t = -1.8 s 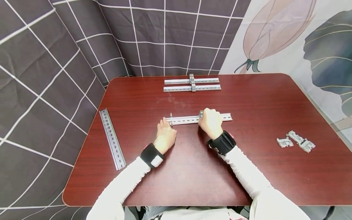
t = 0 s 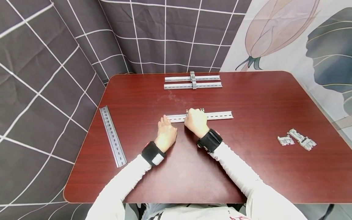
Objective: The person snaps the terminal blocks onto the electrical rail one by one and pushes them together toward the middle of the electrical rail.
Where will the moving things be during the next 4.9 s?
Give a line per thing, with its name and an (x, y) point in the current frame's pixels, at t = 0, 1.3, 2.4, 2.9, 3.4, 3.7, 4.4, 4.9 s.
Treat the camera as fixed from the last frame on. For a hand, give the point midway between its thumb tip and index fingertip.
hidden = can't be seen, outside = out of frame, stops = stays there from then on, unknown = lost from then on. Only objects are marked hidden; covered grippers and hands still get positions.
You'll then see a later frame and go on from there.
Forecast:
slotted metal DIN rail: (200, 117) (200, 117) (200, 117) (200, 117) (200, 117) (199, 114) (198, 106) (198, 103)
gray terminal block: (187, 114) (197, 113) (200, 113) (199, 113) (199, 114) (199, 112) (199, 103) (199, 100)
gray terminal block: (201, 110) hidden (202, 113) (201, 113) (201, 114) (200, 112) (200, 103) (199, 100)
gray terminal block: (203, 110) hidden (204, 113) (202, 113) (202, 114) (202, 112) (201, 103) (201, 100)
right hand: (192, 119) (203, 118) (206, 122) (205, 122) (218, 120) (218, 117) (216, 109) unknown

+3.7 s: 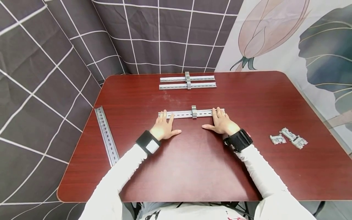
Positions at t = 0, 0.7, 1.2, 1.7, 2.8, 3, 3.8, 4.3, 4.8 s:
slotted metal DIN rail: (192, 114) (192, 106) (191, 103) (191, 100) (190, 96) stops
slotted metal DIN rail: (106, 136) (106, 136) (106, 136) (106, 136) (106, 136) (106, 136) (105, 136) (111, 136) (122, 137)
gray terminal block: (193, 111) (193, 103) (192, 100) (192, 97) (191, 95) stops
gray terminal block: (194, 111) (194, 103) (194, 100) (193, 97) (192, 94) stops
gray terminal block: (196, 111) (195, 103) (195, 100) (195, 97) (193, 94) stops
right hand: (212, 117) (210, 109) unknown

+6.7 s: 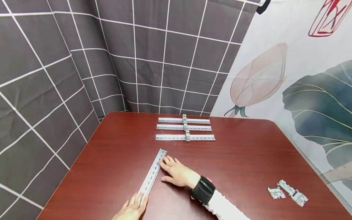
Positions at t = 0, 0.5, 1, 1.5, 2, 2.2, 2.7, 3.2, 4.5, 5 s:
slotted metal DIN rail: (151, 175) (157, 179) (158, 179) (164, 174) (172, 171) (175, 167) (184, 161) (191, 159) stops
gray terminal block: (286, 187) (286, 187) (286, 187) (286, 187) (286, 187) (286, 187) (286, 187) (286, 187) (286, 187) (269, 175)
right hand: (161, 173) (166, 171) (180, 173) (190, 174) (196, 174) (200, 172) (209, 167) (215, 165) (281, 186) (274, 189)

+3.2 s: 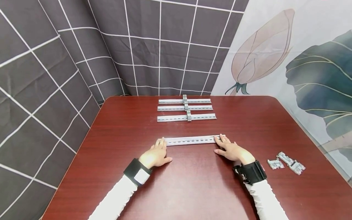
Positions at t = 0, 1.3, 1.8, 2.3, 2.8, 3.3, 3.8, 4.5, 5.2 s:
gray terminal block: (285, 158) (285, 158) (273, 152) (274, 151) (273, 151) (265, 143) (229, 138) (208, 135) (182, 141)
right hand: (217, 145) (282, 161) (275, 164) (277, 154) (278, 158) (272, 145) (237, 139) (215, 134) (187, 138)

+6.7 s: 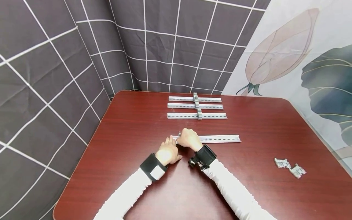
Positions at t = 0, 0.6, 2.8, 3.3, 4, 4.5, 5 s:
gray terminal block: (283, 163) (283, 163) (277, 159) (276, 158) (263, 147) (225, 137) (207, 134)
right hand: (184, 142) (182, 141) (285, 162) (281, 157) (268, 145) (230, 137) (208, 136)

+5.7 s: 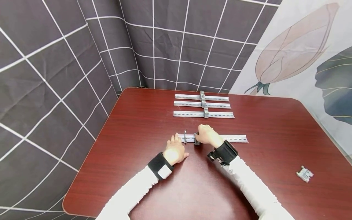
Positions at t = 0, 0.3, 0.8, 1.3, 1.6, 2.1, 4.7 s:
left hand: (186, 148) (186, 148) (186, 149) (187, 148) (187, 148) (186, 149) (184, 142)
right hand: (202, 136) (200, 138) (199, 137) (202, 135) (206, 133) (201, 136) (308, 171)

